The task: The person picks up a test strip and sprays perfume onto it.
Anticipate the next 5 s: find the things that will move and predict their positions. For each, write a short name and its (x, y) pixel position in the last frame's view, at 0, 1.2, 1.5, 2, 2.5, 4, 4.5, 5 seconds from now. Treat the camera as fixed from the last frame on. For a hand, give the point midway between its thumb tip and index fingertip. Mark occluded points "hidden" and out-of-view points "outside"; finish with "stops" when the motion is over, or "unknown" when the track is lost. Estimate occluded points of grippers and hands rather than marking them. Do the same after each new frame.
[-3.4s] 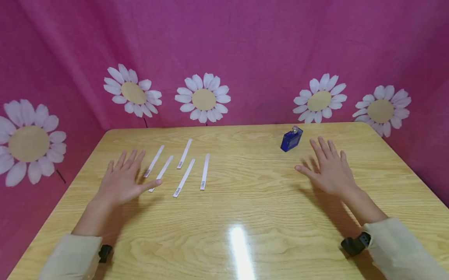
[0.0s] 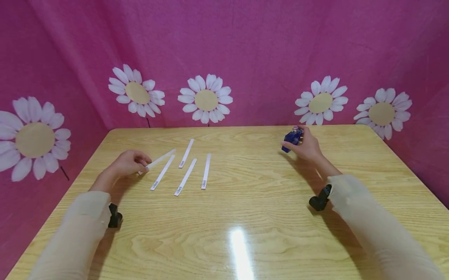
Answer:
blue perfume bottle: (293, 139) (293, 149) (294, 150) (287, 153) (274, 159) (250, 162) (243, 162) (245, 164)
white paper test strip: (159, 160) (164, 152) (166, 153) (175, 157) (187, 162) (202, 165) (207, 167) (208, 167)
left hand: (156, 165) (165, 161) (169, 163) (177, 166) (188, 170) (200, 173) (206, 174) (207, 175)
right hand: (291, 134) (291, 142) (290, 143) (282, 146) (269, 149) (241, 154) (234, 156) (235, 159)

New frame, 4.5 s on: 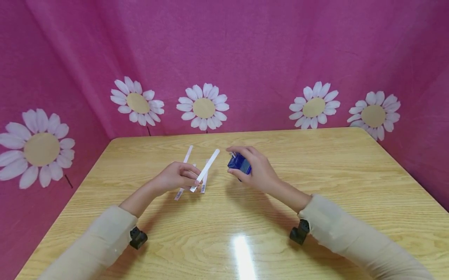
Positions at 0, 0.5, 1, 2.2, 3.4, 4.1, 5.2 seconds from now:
blue perfume bottle: (239, 164) (241, 167) (239, 172) (271, 174) (283, 169) (285, 169) (286, 171)
white paper test strip: (205, 170) (205, 172) (205, 173) (172, 165) (154, 169) stops
left hand: (204, 178) (205, 178) (205, 178) (173, 172) (156, 170) (165, 181) (171, 183)
right hand: (230, 159) (232, 162) (229, 167) (263, 168) (276, 160) (278, 160) (279, 162)

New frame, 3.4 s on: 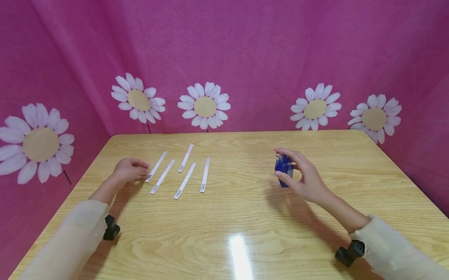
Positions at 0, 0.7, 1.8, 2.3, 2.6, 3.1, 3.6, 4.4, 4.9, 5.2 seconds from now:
blue perfume bottle: (284, 170) (286, 170) (287, 172) (287, 173) (287, 174) (280, 172) (270, 168) (252, 165) (244, 168) (244, 169)
white paper test strip: (163, 177) (164, 175) (169, 178) (177, 172) (186, 172) (198, 172) (204, 171) (209, 174) stops
left hand: (156, 168) (165, 180) (171, 182) (177, 177) (187, 178) (198, 179) (204, 178) (208, 181) stops
right hand: (277, 160) (279, 161) (280, 163) (281, 164) (280, 164) (273, 164) (262, 161) (242, 161) (235, 164) (233, 163)

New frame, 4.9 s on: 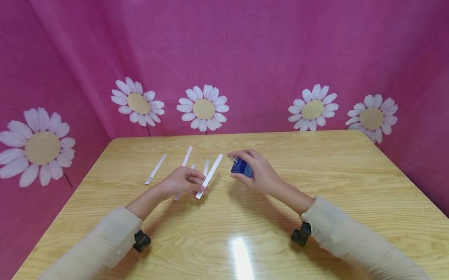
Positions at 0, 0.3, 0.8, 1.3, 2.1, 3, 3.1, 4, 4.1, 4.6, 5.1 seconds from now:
blue perfume bottle: (242, 169) (242, 169) (242, 172) (257, 171) (279, 166) (284, 168) (284, 168) (285, 170) stops
white paper test strip: (210, 176) (210, 175) (211, 176) (189, 175) (165, 176) (167, 169) stops
left hand: (209, 183) (209, 182) (209, 181) (192, 181) (170, 179) (175, 168) (180, 167) (189, 166) (190, 165) (192, 164) (192, 161)
right hand: (233, 164) (232, 164) (232, 168) (246, 167) (269, 160) (274, 161) (274, 161) (276, 163) (276, 163) stops

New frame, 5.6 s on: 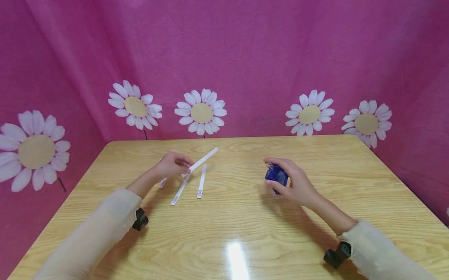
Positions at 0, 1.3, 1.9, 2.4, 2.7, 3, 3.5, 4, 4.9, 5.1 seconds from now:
blue perfume bottle: (276, 177) (255, 177) (252, 177) (253, 180) (263, 180) (276, 181) stops
white paper test strip: (201, 162) (219, 177) (219, 177) (217, 177) (210, 175) (194, 175) (182, 170) stops
left hand: (196, 167) (214, 183) (214, 184) (212, 183) (205, 182) (192, 181) (184, 174) (180, 173) (182, 196) (183, 195)
right hand: (267, 170) (245, 171) (241, 171) (242, 175) (252, 174) (265, 174) (269, 173) stops

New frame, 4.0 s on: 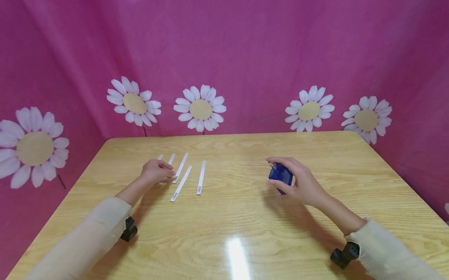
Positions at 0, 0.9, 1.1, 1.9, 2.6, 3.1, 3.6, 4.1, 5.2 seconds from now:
blue perfume bottle: (281, 176) (278, 178) (278, 178) (280, 180) (274, 180) (269, 178) (262, 178) (253, 179) (242, 183)
white paper test strip: (182, 184) (182, 182) (188, 182) (196, 187) (200, 184) (203, 182) (208, 181) (210, 181) (213, 181)
left hand: (179, 170) (181, 193) (182, 192) (190, 190) (196, 190) (201, 188) (205, 188) (207, 188) (210, 188)
right hand: (270, 169) (267, 171) (268, 171) (269, 173) (263, 173) (257, 173) (250, 173) (241, 173) (231, 177)

